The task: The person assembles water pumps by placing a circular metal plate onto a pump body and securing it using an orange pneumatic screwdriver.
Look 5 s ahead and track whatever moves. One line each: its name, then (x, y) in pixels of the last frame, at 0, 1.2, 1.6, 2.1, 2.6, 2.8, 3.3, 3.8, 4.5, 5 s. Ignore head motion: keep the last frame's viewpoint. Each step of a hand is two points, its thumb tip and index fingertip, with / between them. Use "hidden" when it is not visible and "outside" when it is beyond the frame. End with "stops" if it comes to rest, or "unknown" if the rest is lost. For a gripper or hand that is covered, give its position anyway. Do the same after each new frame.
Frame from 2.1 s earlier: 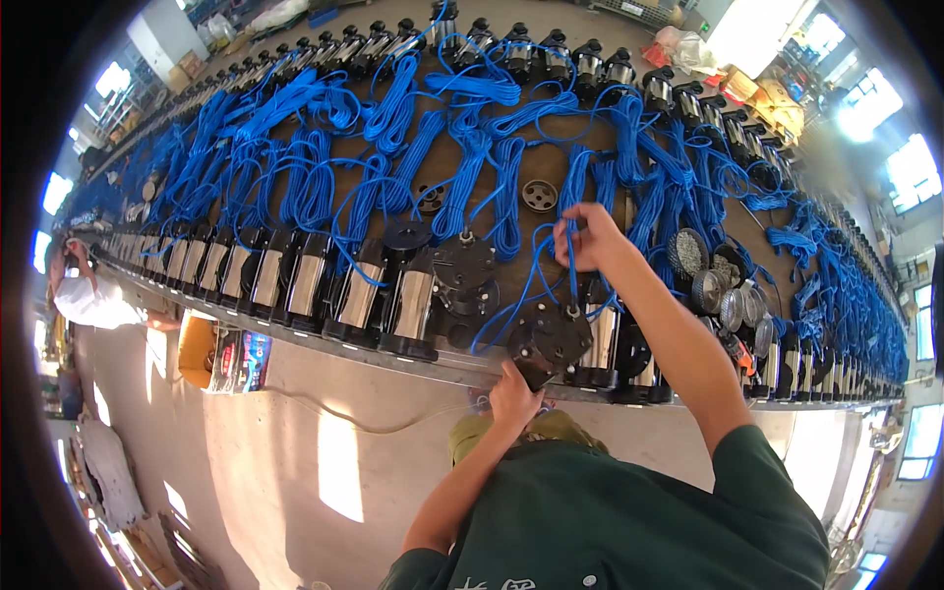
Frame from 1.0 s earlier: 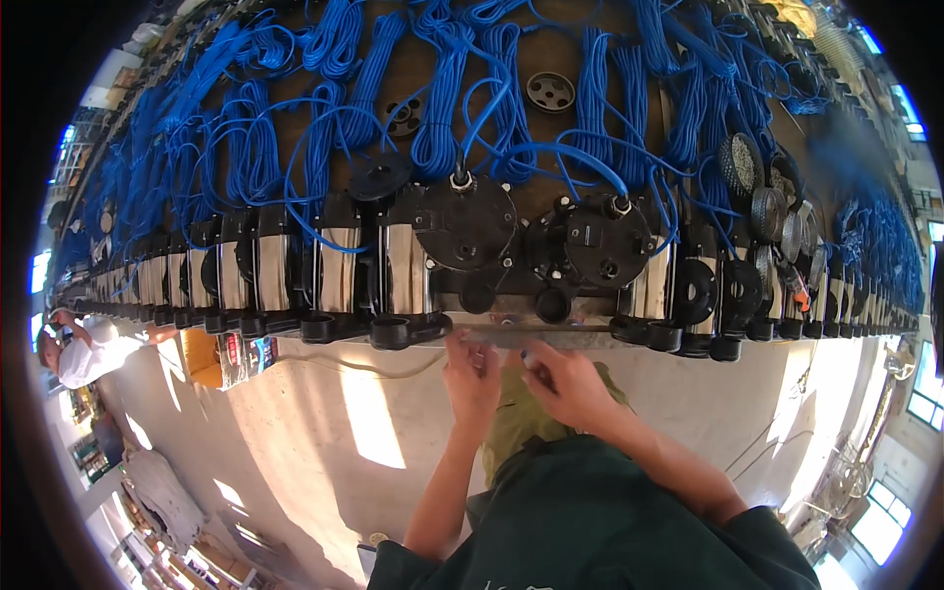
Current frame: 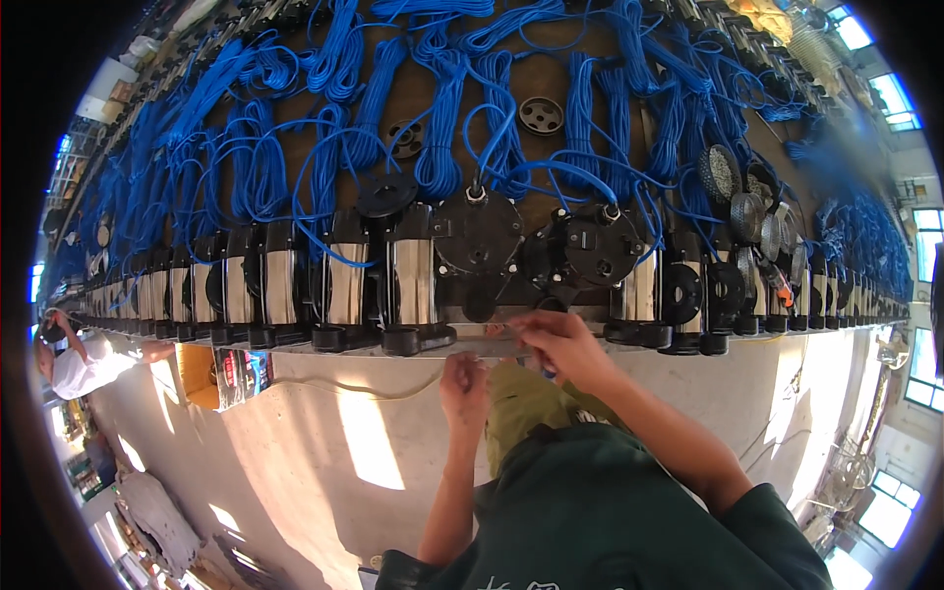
steel and black water pump: (639, 289) (661, 277) (690, 363) (690, 403) (678, 361) (675, 357) (684, 359) (699, 361) stops
left hand: (480, 364)/(477, 357) (557, 353)/(558, 352) (628, 280)/(657, 289) (602, 351)/(615, 349) (594, 317)/(592, 317) (598, 322)/(590, 321) (620, 341)/(619, 322) (628, 398)/(615, 375) (519, 330)/(525, 319) (542, 331)/(536, 332)
right hand: (529, 335)/(516, 326) (634, 332)/(643, 322) (748, 343)/(762, 352) (752, 360)/(754, 365) (737, 323)/(726, 327) (726, 317)/(720, 323) (737, 332)/(729, 329) (700, 418)/(718, 413) (543, 339)/(542, 338) (555, 360)/(556, 359)

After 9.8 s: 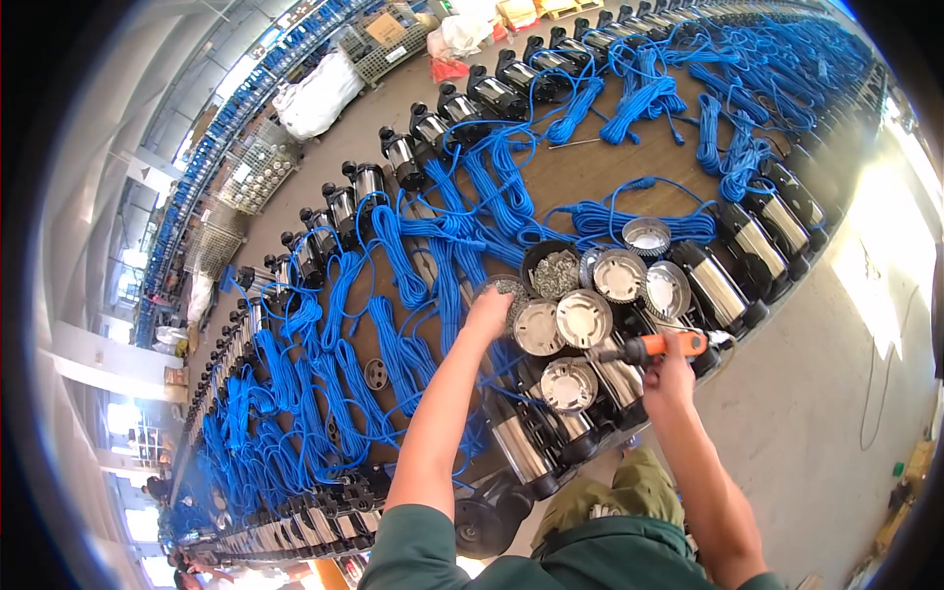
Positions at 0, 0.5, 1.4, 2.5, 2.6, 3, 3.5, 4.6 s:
orange pneumatic screwdriver: (667, 345) (768, 411) (758, 506) (738, 506) (727, 509) outside outside (451, 507)
handful of small screws: hidden (485, 311) (482, 309) (484, 307) (479, 338) (452, 532) (447, 545) hidden
left hand: (500, 317)/(510, 299) (477, 300)/(486, 297) (469, 302)/(484, 302) (491, 304)/(485, 312) (468, 314)/(472, 330) (437, 533)/(448, 530) (432, 541)/(446, 543) (480, 540)/(478, 538)
right hand: (670, 331)/(668, 346) (766, 386)/(764, 361) (730, 484)/(755, 447) (689, 487)/(699, 469) (674, 497)/(694, 469) outside/(467, 561) (439, 588)/(424, 554) (434, 515)/(414, 498)

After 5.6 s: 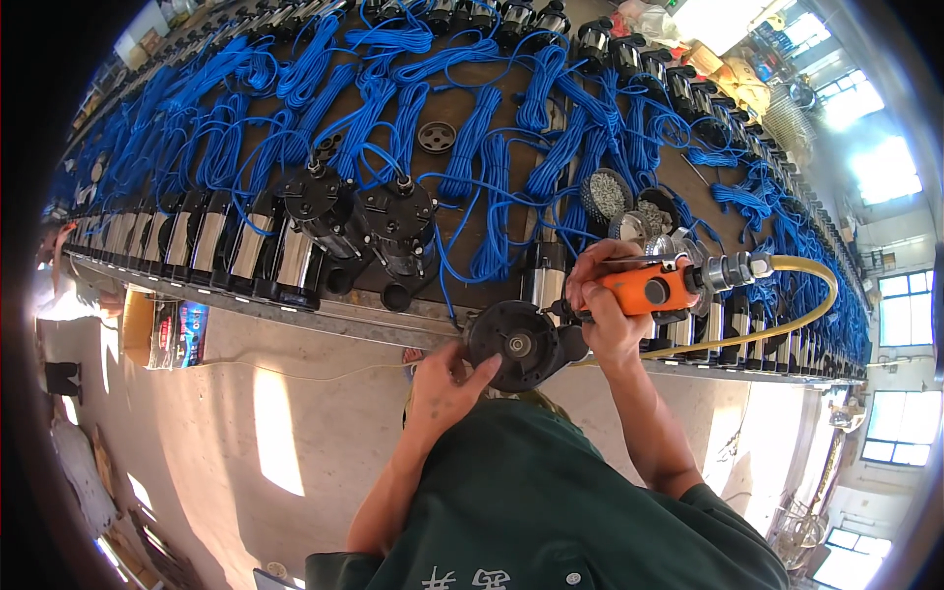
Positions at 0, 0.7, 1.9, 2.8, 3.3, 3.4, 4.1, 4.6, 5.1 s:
orange pneumatic screwdriver: (651, 288) (637, 301) (648, 323) (656, 363) (665, 423) (672, 416) (618, 428) (616, 420) (632, 419)
handful of small screws: hidden hidden hidden (494, 384) (516, 397) (521, 417) hidden hidden hidden
left hand: (495, 360)/(469, 370) (492, 362)/(470, 368) (449, 363)/(451, 368) (473, 371)/(488, 375) (504, 388)/(512, 402) (511, 402)/(516, 410) (516, 384)/(479, 343) (522, 385)/(498, 357) (492, 378)/(474, 358)
right hand: (589, 286)/(598, 253) (573, 301)/(581, 270) (582, 313)/(594, 280) (587, 375)/(604, 331) (604, 420)/(628, 393) (624, 421)/(640, 389) (553, 407)/(564, 389) (553, 404)/(557, 389) (571, 402)/(575, 375)

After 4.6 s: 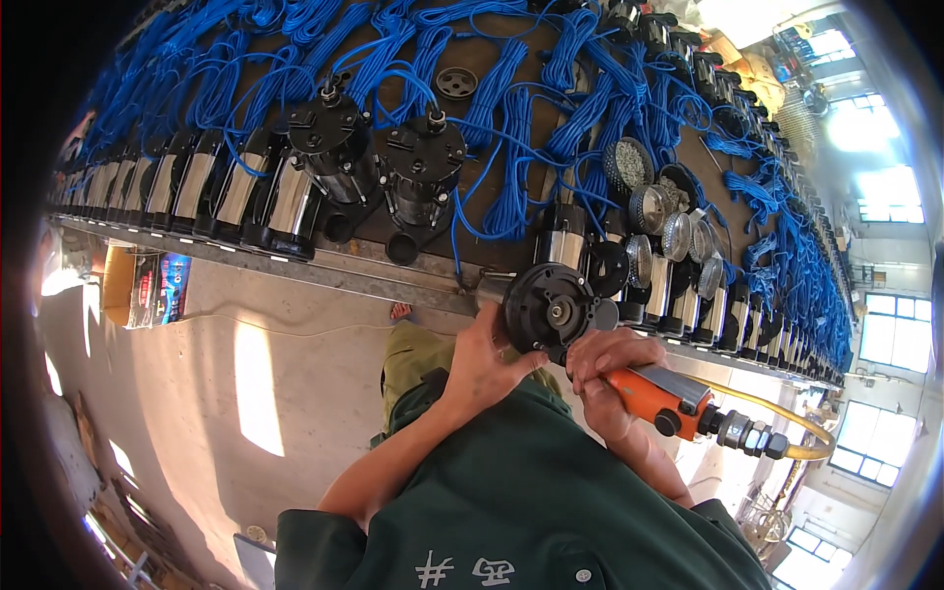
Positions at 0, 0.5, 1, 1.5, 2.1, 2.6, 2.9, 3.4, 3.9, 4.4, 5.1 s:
orange pneumatic screwdriver: (661, 401) (672, 400) (747, 352) (756, 328) (746, 328) (680, 288) (671, 287) (751, 323) (753, 341) (694, 386) (703, 401)
handful of small screws: hidden hidden (524, 318) (548, 311) hidden hidden hidden hidden (571, 318) hidden hidden
left hand: (542, 354)/(517, 322) (509, 344)/(489, 320) (508, 301)/(525, 303) (521, 296)/(534, 305) (554, 310)/(532, 316) (534, 265)/(538, 271) (523, 269)/(537, 257) (517, 271)/(528, 271) (562, 316)/(571, 314) (564, 364)/(568, 338) (499, 316)/(516, 316)
right hand: (592, 380)/(602, 364) (612, 379)/(624, 351) (695, 344)/(716, 313) (710, 329)/(727, 287) (696, 326)/(718, 287) (616, 274)/(640, 241) (596, 271)/(617, 243) (694, 310)/(723, 270) (710, 340)/(735, 300) (647, 371)/(669, 345) (646, 376)/(674, 355)

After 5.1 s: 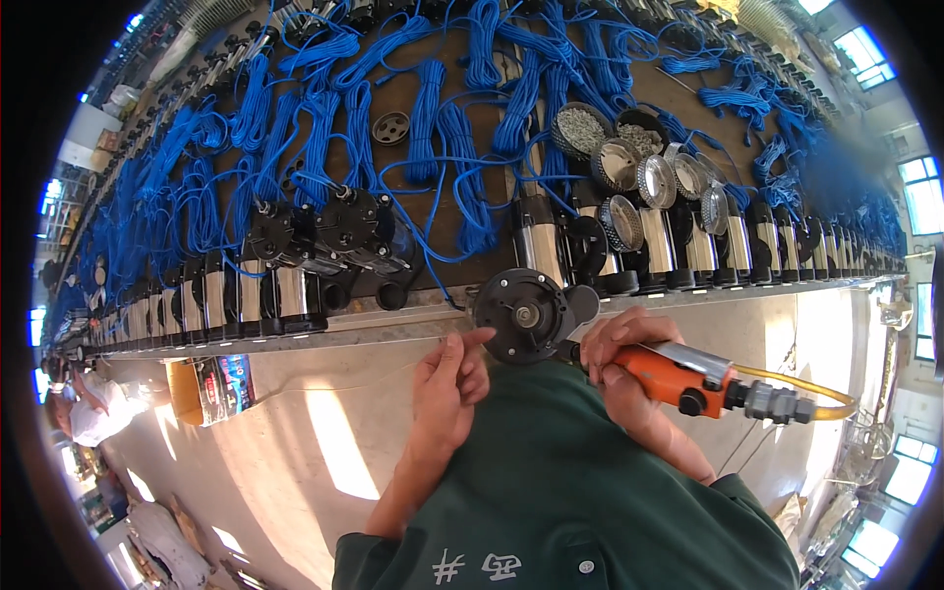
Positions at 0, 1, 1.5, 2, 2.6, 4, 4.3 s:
orange pneumatic screwdriver: (676, 378) (652, 327) (590, 329) (667, 319) (730, 326) (726, 370) (729, 364)
handful of small screws: hidden (498, 322) hidden hidden (554, 326) hidden hidden
left hand: (460, 339)/(481, 333) (488, 329)/(499, 324) (469, 335)/(459, 318) (444, 331)/(454, 328) (551, 323)/(553, 322) (583, 212)/(605, 212) (605, 202)/(623, 192)
right hand: (602, 364)/(620, 335) (573, 327)/(595, 285) (518, 324)/(515, 302) (584, 322)/(604, 266) (677, 331)/(693, 283) (681, 350)/(703, 326) (694, 347)/(713, 325)

